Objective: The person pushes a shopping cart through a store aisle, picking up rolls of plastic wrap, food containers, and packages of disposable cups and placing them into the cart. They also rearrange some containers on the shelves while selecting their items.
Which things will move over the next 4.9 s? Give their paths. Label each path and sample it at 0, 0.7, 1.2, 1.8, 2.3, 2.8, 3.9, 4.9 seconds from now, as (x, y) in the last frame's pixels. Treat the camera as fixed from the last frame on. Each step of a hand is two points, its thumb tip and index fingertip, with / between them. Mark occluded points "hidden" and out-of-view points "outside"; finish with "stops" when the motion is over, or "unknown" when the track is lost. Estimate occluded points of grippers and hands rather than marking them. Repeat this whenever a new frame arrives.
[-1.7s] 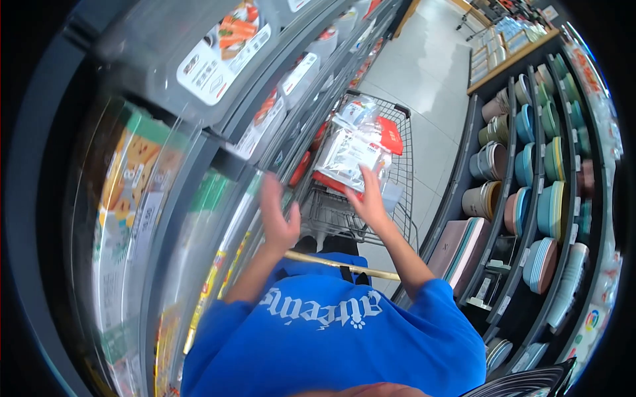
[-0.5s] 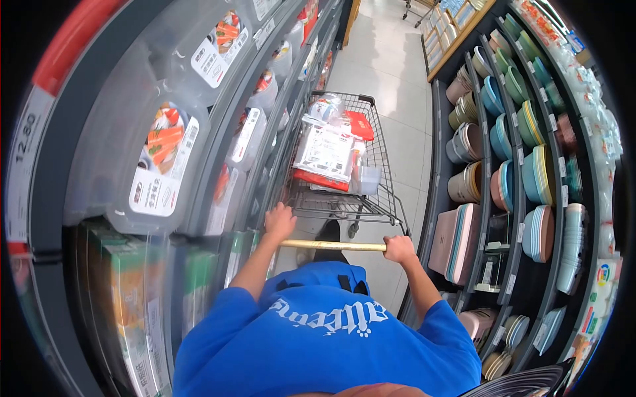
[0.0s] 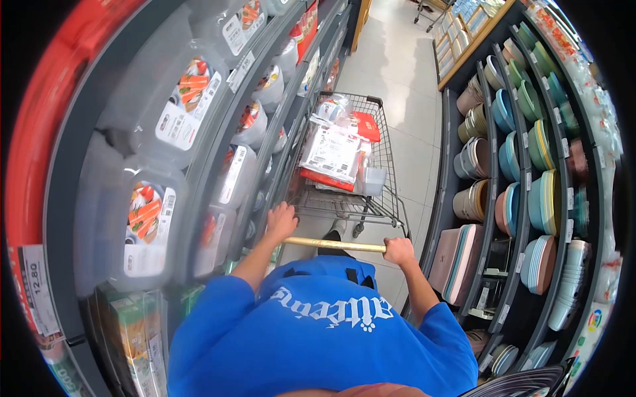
wire shopping cart: (344, 184) (354, 149) (364, 118) (373, 78) (380, 56) (383, 41) (383, 25) (405, 33)
white pack of clear cups with multicolor ring logo: (332, 152) (332, 152) (332, 152) (332, 152) (332, 152) (332, 152) (373, 25) outside
left hand: (295, 221)/(291, 214) (304, 178)/(301, 170) (316, 142)/(314, 135) (339, 99)/(333, 93) (353, 71)/(348, 67) (352, 52)/(350, 53) (363, 35)/(358, 36) outside
right hand: (387, 251)/(389, 247) (391, 211)/(390, 208) (403, 172)/(402, 171) (417, 122)/(415, 122) (424, 92)/(421, 94) (413, 69)/(411, 72) (382, 26)/(391, 29) (414, 46)/(410, 41)

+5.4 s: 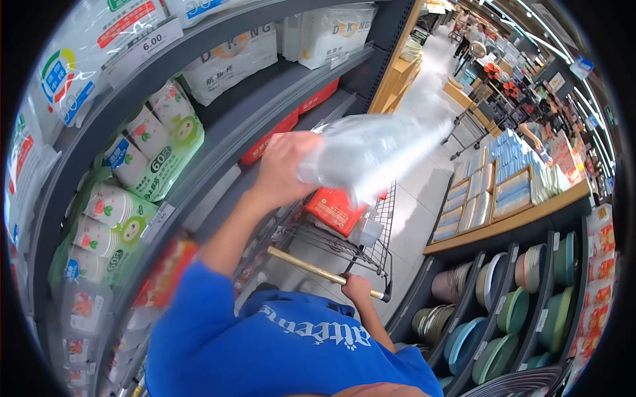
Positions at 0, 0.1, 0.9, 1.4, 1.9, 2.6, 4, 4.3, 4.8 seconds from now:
wire shopping cart: (343, 233) (343, 236) (345, 225) (339, 217) (344, 215) (350, 210) (322, 251) (308, 270) (276, 293)
white pack of clear cups with multicolor ring logo: (370, 154) (372, 178) (303, 186) (300, 187) (287, 191) (301, 177) (293, 173) stops
left hand: (318, 175)/(320, 140) (319, 183)/(332, 157) (288, 208)/(277, 192) (278, 202)/(273, 188) (284, 196)/(273, 198) (279, 183)/(271, 185) (254, 257)/(254, 251) (242, 269)/(243, 264) (222, 297)/(220, 290)
right hand: (346, 283)/(345, 280) (346, 283)/(346, 280) (347, 284)/(348, 282) (347, 286)/(348, 283) (347, 287)/(348, 286) (347, 288)/(347, 287) (344, 323)/(346, 321) (328, 340)/(330, 338) (305, 364)/(308, 362)

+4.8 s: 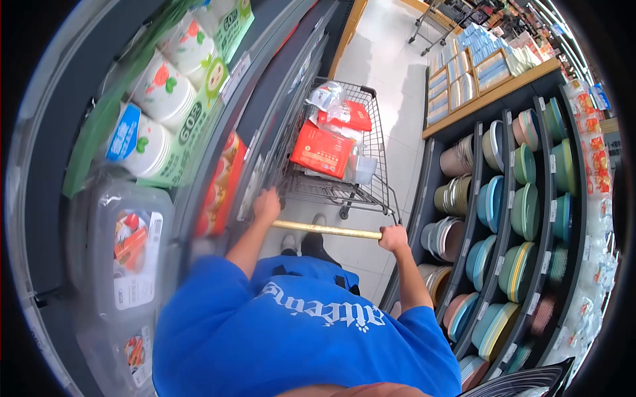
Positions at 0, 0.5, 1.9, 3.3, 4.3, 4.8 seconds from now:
wire shopping cart: (336, 167) (324, 201) (288, 267) (264, 317) stops
pack of clear plastic food containers: (363, 169) (363, 169) (327, 246) (197, 333) (186, 313) (185, 307)
left hand: (278, 199)/(273, 193) (266, 235)/(260, 228) (240, 297)/(234, 292) (197, 385)/(180, 389) (183, 376)/(186, 369) (181, 371)/(186, 367)
right hand: (384, 238)/(384, 236) (370, 271)/(371, 270) (329, 241)/(331, 253) (200, 372)/(175, 352) (173, 358)/(167, 354) (173, 360)/(166, 355)

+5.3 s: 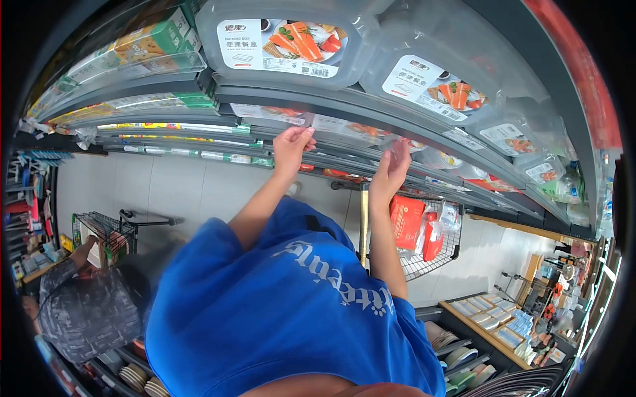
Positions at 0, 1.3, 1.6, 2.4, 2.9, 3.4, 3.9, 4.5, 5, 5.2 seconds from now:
wire shopping cart: (409, 236) (409, 236) (414, 237) (427, 252) (441, 258) (454, 258) (473, 255) (490, 251) (500, 254) (500, 253)
pack of clear plastic food containers: (352, 130) (363, 144) (363, 144) hidden hidden hidden hidden hidden hidden hidden
left hand: (311, 129)/(312, 132) (309, 145)/(313, 153) (352, 199)/(352, 195) (370, 228)/(372, 222) (390, 231)/(393, 227) (413, 232)/(416, 226) (441, 238)/(445, 233) (469, 238)/(471, 234) (487, 241)/(489, 239) (487, 244)/(489, 242)
right hand: (388, 152)/(403, 141) (377, 180)/(395, 170) (359, 284)/(384, 275) (364, 303)/(366, 304) (384, 304)/(386, 305) (402, 301)/(404, 302) (429, 301)/(430, 303) (458, 297)/(456, 297) (472, 296)/(471, 296) (475, 296)/(477, 293)

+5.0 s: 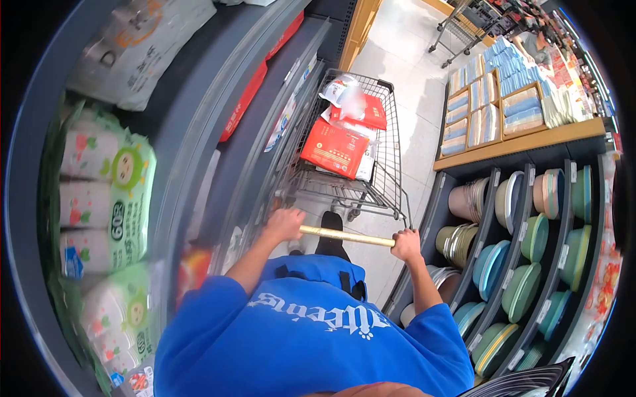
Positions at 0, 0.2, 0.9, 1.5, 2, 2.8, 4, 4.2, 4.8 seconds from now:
wire shopping cart: (350, 167) (353, 158) (348, 150) (353, 143) (384, 180) (349, 158) (352, 160) (346, 161) (356, 139)
red DEKANG pack of clear cups: (363, 112) (363, 112) (357, 126) (353, 147) (352, 126) (303, 22) (300, 28) stops
left hand: (299, 231)/(298, 222) (302, 232)/(302, 224) (304, 233)/(298, 226) (313, 227)/(309, 211) (353, 129)/(334, 123) (299, 42)/(275, 40) (342, 205)/(341, 197) (335, 204)/(336, 200) (338, 166)/(324, 156)
right hand: (396, 246)/(396, 244) (395, 247)/(396, 235) (382, 111)/(379, 118) (383, 145)/(389, 152) (379, 174)/(381, 165) (386, 227)/(390, 228) (380, 181)/(383, 179) (362, 170)/(370, 169) (347, 148)/(362, 143)

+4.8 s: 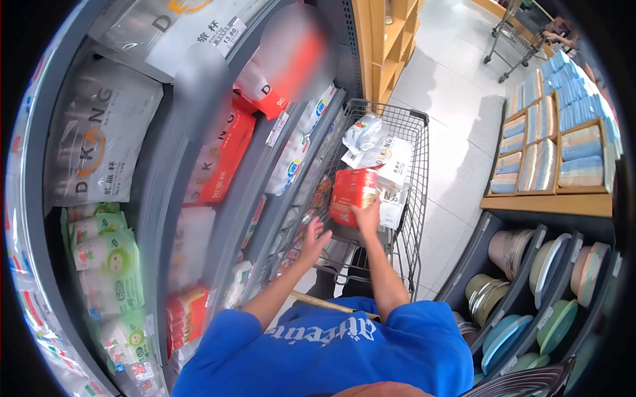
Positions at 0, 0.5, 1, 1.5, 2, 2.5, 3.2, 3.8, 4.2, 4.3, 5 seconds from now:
wire shopping cart: (370, 213) (370, 213) (370, 213) (370, 213) (370, 213) (370, 213) (360, 206) (361, 201) (352, 205) (350, 204) (330, 287)
red DEKANG pack of paper cups: (354, 197) (318, 225) (304, 281) (289, 285) (206, 268) (205, 268) (201, 259) stops
white DEKANG pack of clear cups: (388, 159) (388, 159) (388, 159) (388, 159) (388, 159) (388, 159) (388, 159) (388, 159) (384, 156) (384, 154) (318, 199)
left hand: (330, 235)/(319, 219) (294, 246)/(292, 228) (262, 292)/(256, 258) (240, 311)/(207, 297) (199, 305)/(187, 301) (221, 295)/(197, 295) (285, 268)/(285, 268) (282, 265)/(282, 263) (279, 263)/(279, 263) (279, 263)/(279, 263) (324, 268)/(320, 245)
right hand: (351, 207)/(373, 199) (317, 275)/(329, 258) (337, 307)/(361, 269) (333, 274)/(342, 254) (211, 257)/(207, 237) (200, 260)/(203, 245) (397, 204)/(398, 210) (394, 182)/(395, 188) (399, 171)/(397, 176) (402, 166)/(400, 173) (364, 276)/(368, 252)

